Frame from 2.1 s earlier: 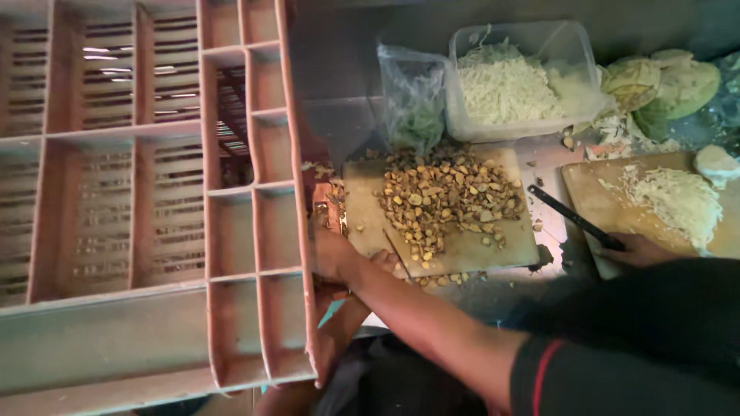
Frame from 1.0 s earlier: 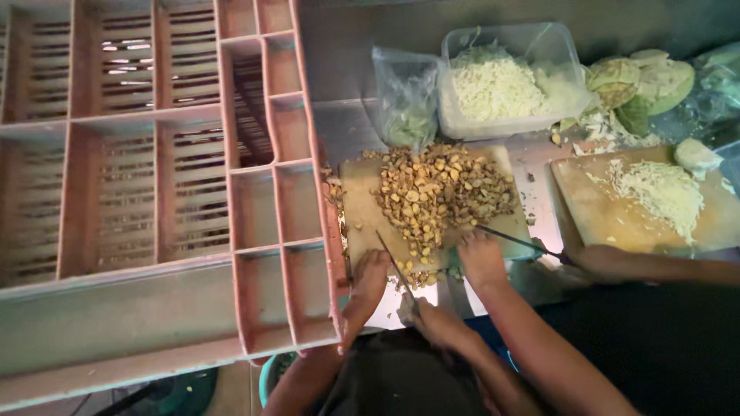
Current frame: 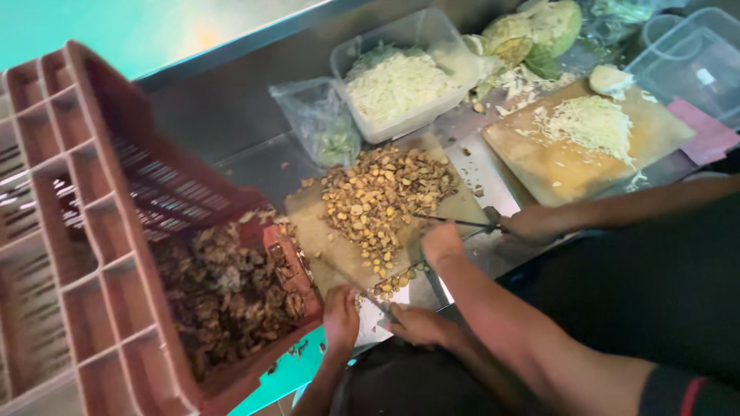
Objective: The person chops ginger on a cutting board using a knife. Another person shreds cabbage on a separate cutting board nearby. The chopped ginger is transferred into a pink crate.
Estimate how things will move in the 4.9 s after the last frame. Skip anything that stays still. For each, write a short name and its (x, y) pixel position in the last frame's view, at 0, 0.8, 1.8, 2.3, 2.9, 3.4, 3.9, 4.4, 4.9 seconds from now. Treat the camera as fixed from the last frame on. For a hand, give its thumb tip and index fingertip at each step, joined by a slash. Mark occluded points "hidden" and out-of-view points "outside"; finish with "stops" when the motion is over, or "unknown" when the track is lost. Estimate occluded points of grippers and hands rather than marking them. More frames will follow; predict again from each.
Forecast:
kitchen knife with steel blade: (363, 292) (404, 298) (414, 298) (405, 292) (385, 276) (389, 290) (396, 297) (395, 287) (387, 278)
small piece of ginger root: hidden hidden hidden hidden (352, 277) (358, 270) (364, 264) stops
left hand: (351, 296)/(351, 290) (308, 248)/(293, 245) (281, 241)/(262, 246) (284, 242)/(275, 246) (352, 292)/(357, 276) (362, 283)/(363, 278) (364, 274)/(367, 268) (364, 271)/(366, 262) (365, 264)/(368, 264)
right hand: (389, 328)/(394, 316) (431, 246)/(432, 247) (437, 247)/(436, 245) (428, 247)/(430, 249) (429, 247)/(432, 248) (428, 251)/(431, 254) (415, 247)/(413, 238) (404, 319)/(415, 308) (405, 313)/(417, 302)

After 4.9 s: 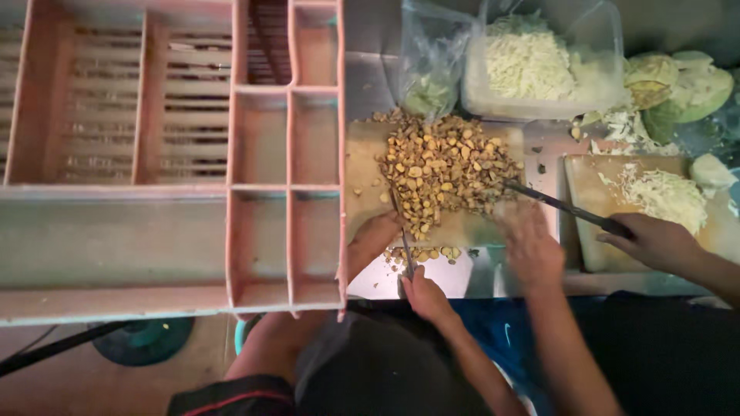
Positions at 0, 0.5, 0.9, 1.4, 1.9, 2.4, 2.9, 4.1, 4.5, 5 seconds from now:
left hand: (397, 221)/(398, 223) (389, 225)/(393, 217) (388, 226)/(394, 216) (384, 224)/(387, 220) (394, 233)/(400, 228) (389, 230)/(388, 223) (386, 230)/(392, 226) (384, 228)/(390, 222) (387, 242)/(395, 233) (385, 235)/(392, 229)
right hand: (409, 284)/(422, 280) (402, 279)/(416, 277) (401, 282)/(415, 274) (402, 278)/(415, 276) (397, 275)/(411, 271) (407, 284)/(417, 285) (408, 286)/(421, 282) (395, 280)/(405, 280) (398, 274)/(406, 270) (400, 286)/(411, 282)

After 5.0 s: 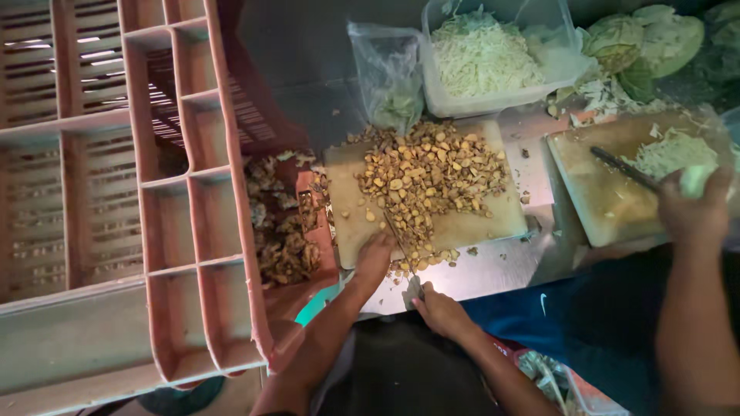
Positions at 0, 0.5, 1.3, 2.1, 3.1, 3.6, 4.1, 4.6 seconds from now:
kitchen knife with steel blade: (406, 259) (422, 241) (413, 235) (413, 243) (416, 266) (420, 260) (408, 255) (413, 256)
small piece of ginger root: hidden hidden hidden (299, 196) (387, 225) (389, 225) (386, 230) (383, 229)
left hand: (387, 249)/(393, 243) (396, 255)/(407, 241) (329, 178)/(306, 182) (307, 203)/(288, 211) (388, 253)/(391, 236) (390, 240)/(392, 228) (387, 247)/(393, 234) (387, 249)/(388, 223)
right hand: (410, 297)/(421, 291) (424, 277)/(433, 276) (434, 269)/(439, 265) (438, 277)/(440, 268) (434, 298)/(445, 291) (430, 292)/(439, 280) (426, 288)/(435, 277) (425, 291)/(432, 279)

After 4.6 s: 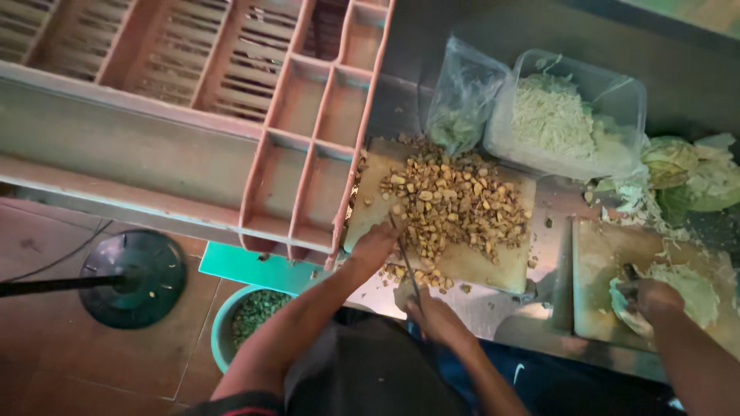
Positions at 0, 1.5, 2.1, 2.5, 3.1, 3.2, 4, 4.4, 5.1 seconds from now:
kitchen knife with steel blade: (407, 266) (403, 263) (396, 242) (408, 250) (404, 254) (408, 272) (398, 258) (400, 257) (393, 243)
left hand: (388, 247)/(399, 224) (385, 244)/(390, 235) (390, 241)/(394, 240) (387, 241)/(396, 230) (386, 238)/(402, 229) (387, 237)/(401, 228) (392, 238)/(401, 233) (373, 240)/(378, 236) (381, 240)/(389, 236)
right hand: (405, 302)/(415, 295) (396, 293)/(406, 293) (397, 282)/(408, 279) (414, 290)/(427, 282) (409, 297)/(422, 294) (408, 299)/(422, 296) (400, 292)/(413, 289) (402, 294)/(413, 287) (390, 286)/(402, 281)

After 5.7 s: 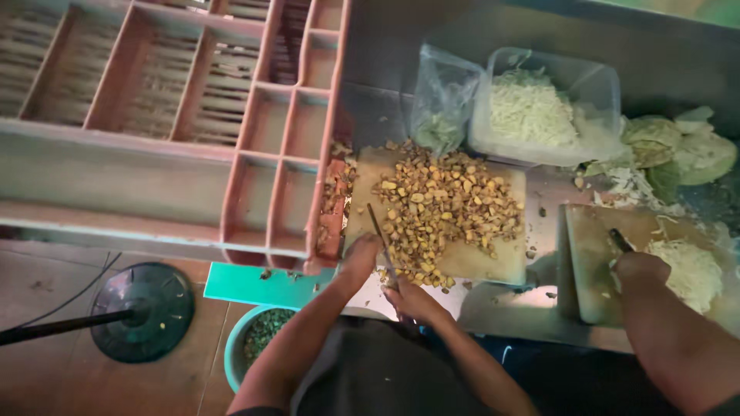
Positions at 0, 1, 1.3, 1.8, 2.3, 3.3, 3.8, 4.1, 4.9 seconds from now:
kitchen knife with steel blade: (385, 253) (396, 245) (401, 248) (405, 251) (398, 273) (396, 268) (385, 258) (393, 265) (397, 266)
small piece of ginger root: hidden hidden (334, 171) (386, 240) (383, 238) (384, 245) (377, 237) (384, 247) (385, 243)
left hand: (370, 252)/(378, 247) (338, 176)/(328, 165) (342, 170)/(332, 165) (385, 258)/(391, 249) (378, 265)/(386, 242) (384, 249)/(385, 252) (375, 237)/(377, 245) (382, 256)/(385, 252) (381, 255)/(390, 248)
right hand: (387, 291)/(394, 292) (410, 287)/(410, 279) (415, 282)/(417, 269) (414, 287)/(424, 289) (402, 309)/(415, 303) (392, 302)/(403, 307) (390, 300)/(402, 290) (391, 301)/(404, 297) (403, 306)/(415, 300)

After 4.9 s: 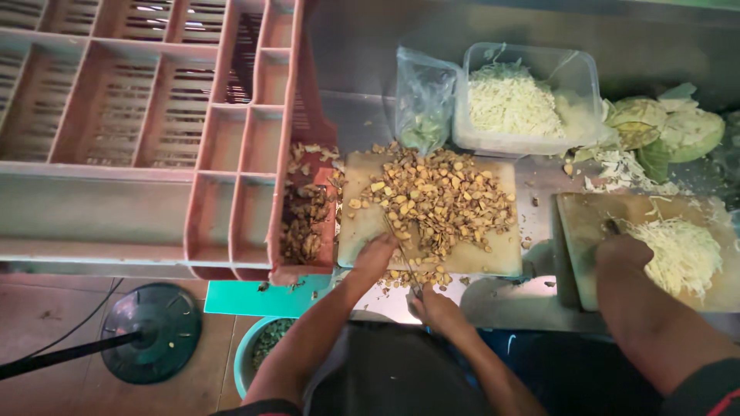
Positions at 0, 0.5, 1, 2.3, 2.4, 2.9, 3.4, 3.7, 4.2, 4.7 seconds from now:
kitchen knife with steel blade: (406, 261) (407, 264) (407, 264) (394, 264) (415, 257) (410, 245) (410, 251) (403, 262) (402, 271) (401, 270)
small piece of ginger root: hidden hidden hidden hidden hidden hidden (362, 215) (377, 250) (387, 247) (389, 245)
left hand: (389, 251)/(397, 244) (388, 255)/(398, 246) (392, 249)/(395, 248) (373, 244)/(370, 229) (373, 240)/(368, 227) (347, 170)/(341, 168) (368, 221)/(365, 218) (377, 262)/(382, 252) (385, 257)/(389, 249) (384, 255)/(389, 247)
right hand: (415, 300)/(426, 293) (416, 304)/(428, 299) (407, 300)/(417, 291) (413, 306)/(419, 304) (419, 295)/(424, 292) (420, 285)/(425, 286) (418, 285)/(423, 284) (415, 304)/(423, 300) (415, 315)/(427, 309) (406, 305)/(419, 299)

